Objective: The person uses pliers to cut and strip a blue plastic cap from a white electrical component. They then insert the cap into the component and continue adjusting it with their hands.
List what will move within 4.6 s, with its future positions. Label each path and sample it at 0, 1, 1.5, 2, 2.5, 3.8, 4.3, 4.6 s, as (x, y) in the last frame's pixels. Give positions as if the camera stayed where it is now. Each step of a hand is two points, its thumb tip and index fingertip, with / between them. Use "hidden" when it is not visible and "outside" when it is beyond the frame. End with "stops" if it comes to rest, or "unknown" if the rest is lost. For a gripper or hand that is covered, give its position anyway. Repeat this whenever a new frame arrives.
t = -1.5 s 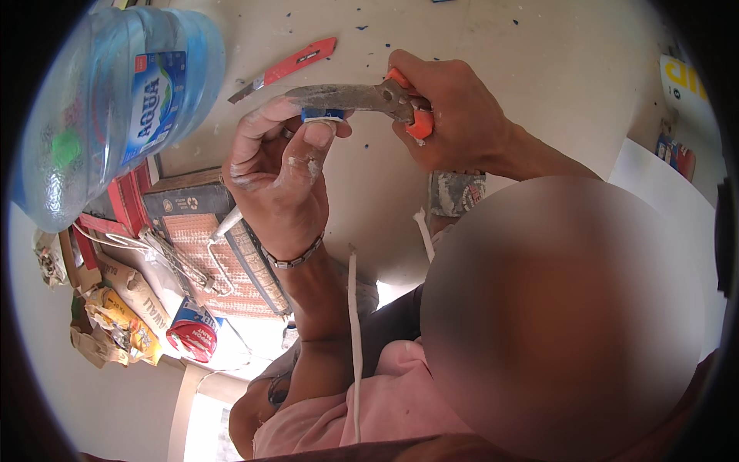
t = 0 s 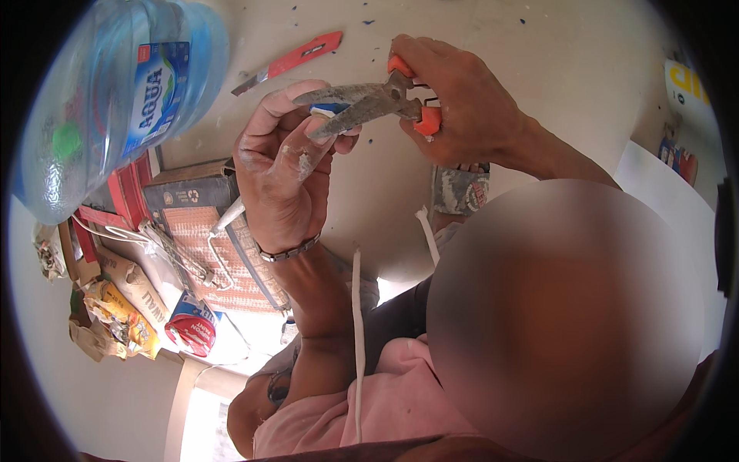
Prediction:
orange-handled metal snips: (389, 97) (398, 101) (403, 108) (393, 91) (411, 107) (385, 75) (392, 68) (381, 70)
blue and white plastic cap: (329, 111) (355, 129) (359, 147) (371, 107) (345, 85) (347, 77) (344, 80) (339, 74)
left hand: (310, 128)/(310, 78) (307, 140)/(326, 110) (315, 138)/(336, 108) (344, 101)/(352, 101) (335, 89)/(334, 77) (353, 101)/(325, 72) (346, 97)/(321, 72) (343, 87)/(320, 64)
right hand: (408, 111)/(395, 68) (417, 112)/(398, 69) (406, 121)/(407, 85) (405, 99)/(382, 77) (428, 122)/(395, 85) (399, 92)/(388, 56) (405, 97)/(394, 66) (391, 100)/(386, 61)

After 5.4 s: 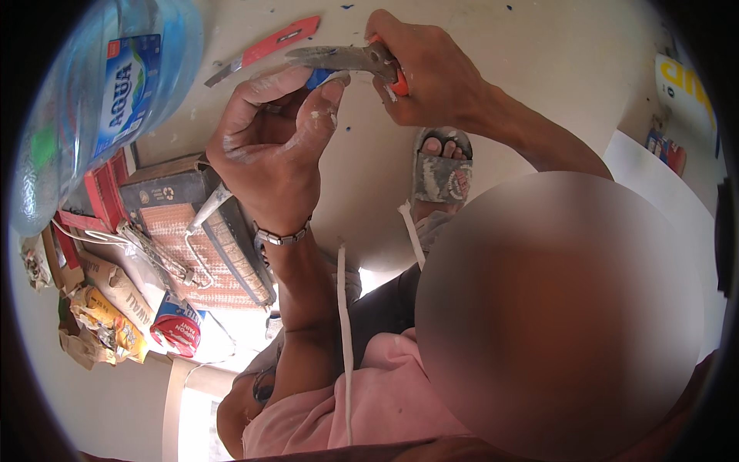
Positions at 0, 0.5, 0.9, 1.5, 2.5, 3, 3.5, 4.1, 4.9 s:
orange-handled metal snips: (373, 59) (365, 63) (375, 60) (359, 63) (368, 48) (354, 68) (380, 40) (358, 71) (355, 62)
blue and white plastic cap: (324, 77) (313, 70) (312, 80) (309, 63) (288, 59) (296, 72) (297, 67) (299, 78) (292, 62)
left hand: (328, 95)/(303, 67) (304, 93)/(289, 56) (305, 99)/(283, 62) (299, 85)/(284, 42) (278, 86)/(266, 44) (278, 100)/(265, 53) (290, 97)/(265, 42) (285, 106)/(265, 63) (279, 90)/(263, 48)
right hand: (385, 81)/(380, 55) (385, 76)/(374, 48) (389, 83)/(381, 57) (368, 100)/(363, 56) (352, 92)/(350, 59) (373, 86)/(365, 57) (369, 81)/(377, 45) (379, 86)/(375, 53) (373, 92)/(370, 54)

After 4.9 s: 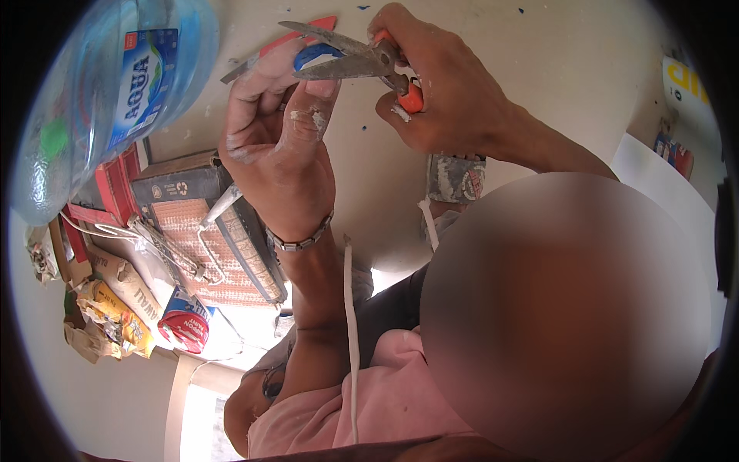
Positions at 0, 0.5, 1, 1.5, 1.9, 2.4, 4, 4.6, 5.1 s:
orange-handled metal snips: (375, 61) (393, 63) (388, 64) (396, 67) (382, 64) (380, 76) (365, 64) (376, 69) (378, 61)
blue and white plastic cap: (316, 59) (327, 79) (328, 69) (332, 86) (332, 72) (332, 84) (312, 63) (321, 83) (314, 64)
left hand: (303, 86)/(287, 44) (320, 106)/(285, 64) (328, 98)/(292, 50) (324, 115)/(289, 69) (325, 97)/(302, 55) (323, 116)/(280, 77) (298, 92)/(275, 46) (315, 102)/(289, 57) (308, 94)/(273, 54)
right hand: (392, 91)/(389, 54) (407, 85)/(405, 61) (400, 85)/(399, 48) (403, 89)/(403, 55) (381, 104)/(376, 52) (392, 98)/(383, 48) (371, 102)/(367, 50) (376, 101)/(380, 58) (379, 99)/(375, 45)

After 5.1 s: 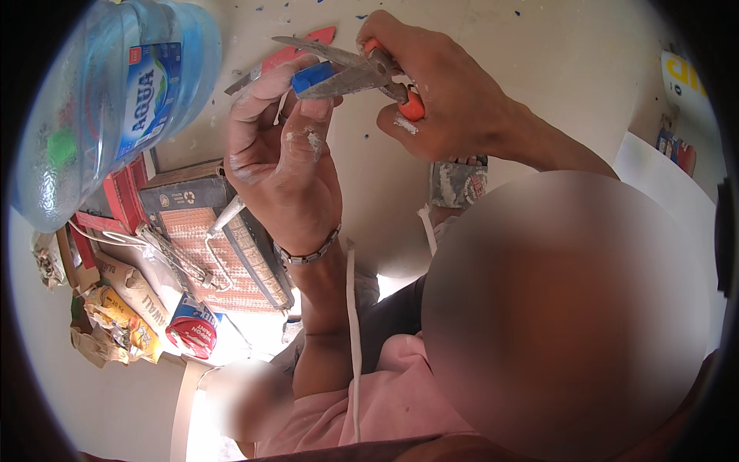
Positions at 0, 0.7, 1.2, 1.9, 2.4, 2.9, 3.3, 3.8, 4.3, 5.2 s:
orange-handled metal snips: (375, 72) (382, 62) (372, 81) (361, 74) (376, 59) (353, 81) (352, 71) (347, 77) (361, 58) (367, 65)
blue and white plastic cap: (313, 79) (303, 85) (306, 89) (305, 81) (282, 93) (291, 95) (284, 99) (287, 84) (279, 84) (291, 83)
left hand: (307, 108)/(273, 70) (301, 115)/(270, 70) (298, 124)/(263, 80) (300, 109)/(266, 69) (276, 115)/(248, 80) (273, 125)/(255, 90) (272, 126)/(248, 76) (273, 121)/(248, 76) (270, 116)/(252, 71) (285, 120)/(264, 71)
right hand: (378, 109)/(372, 56) (370, 112)/(365, 61) (376, 114)/(373, 69) (370, 102)/(376, 57) (385, 94)/(377, 52) (369, 105)/(359, 56) (371, 106)/(338, 49) (358, 112)/(346, 65) (368, 101)/(361, 68) (365, 117)/(361, 75)

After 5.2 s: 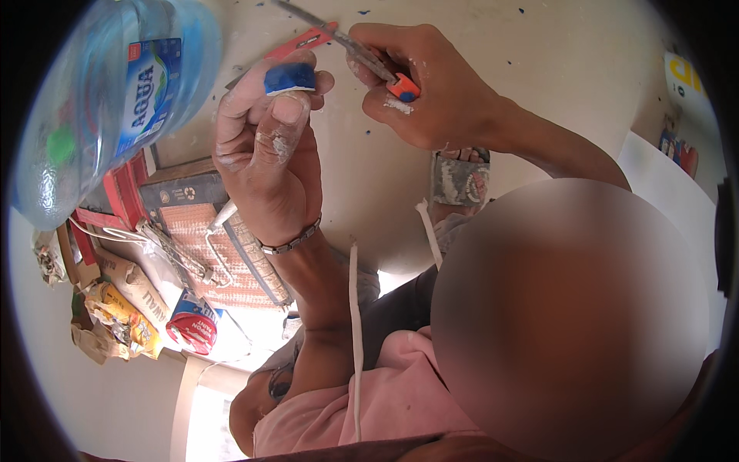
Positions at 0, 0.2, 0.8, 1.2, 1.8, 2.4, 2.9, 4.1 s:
orange-handled metal snips: (367, 60) (354, 73) (386, 41) (397, 48) (238, 182) stops
blue and white plastic cap: (290, 79) (288, 76) (283, 75) (286, 56) (324, 101) (385, 68) (182, 190) (150, 328)
wire paint roller frame: (193, 264) (193, 264) (193, 264) (193, 264) (193, 264) (188, 270) (155, 312) (142, 372)
left hand: (284, 116)/(262, 66) (276, 110)/(264, 64) (258, 112)/(262, 54) (293, 71)/(265, 43) (341, 116)/(311, 90) (162, 232)/(146, 238) (157, 260)/(151, 255) (177, 310)/(153, 301)
right hand: (365, 113)/(361, 71) (359, 109)/(350, 61) (367, 91)/(361, 70) (391, 67)/(407, 33) (316, 111)/(316, 94) (374, 78)/(379, 70) (187, 200)/(180, 183) (154, 326)/(145, 332)

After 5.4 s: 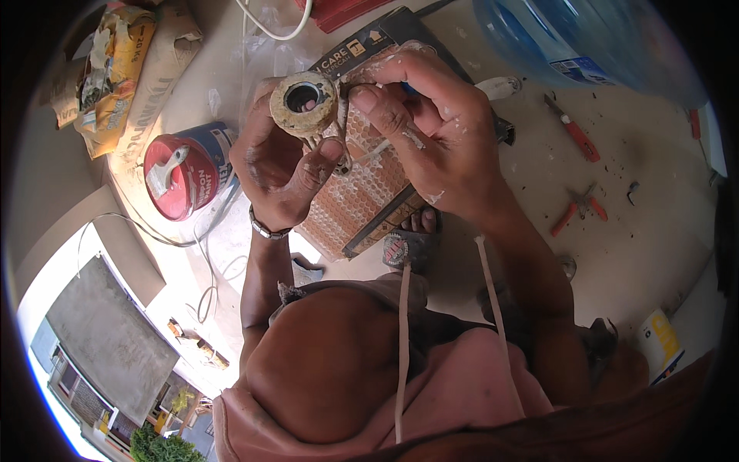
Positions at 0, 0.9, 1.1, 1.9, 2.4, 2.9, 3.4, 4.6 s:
wire paint roller frame: (321, 127) (338, 151) (359, 177) (385, 180) (392, 179) (403, 185) (410, 185) (400, 201)
left hand: (334, 149)/(313, 95) (356, 191)/(346, 123) (374, 216)/(374, 129) (389, 234)/(400, 136) (379, 225)/(405, 140) (415, 229)/(416, 151) (391, 225)/(418, 146) (422, 218)/(434, 164)
right hand: (363, 105)/(364, 88) (345, 178)/(350, 150) (355, 193)/(363, 163) (376, 200)/(389, 170) (395, 202)/(395, 178) (418, 211)/(388, 170) (395, 205)/(395, 176) (463, 246)/(483, 175)

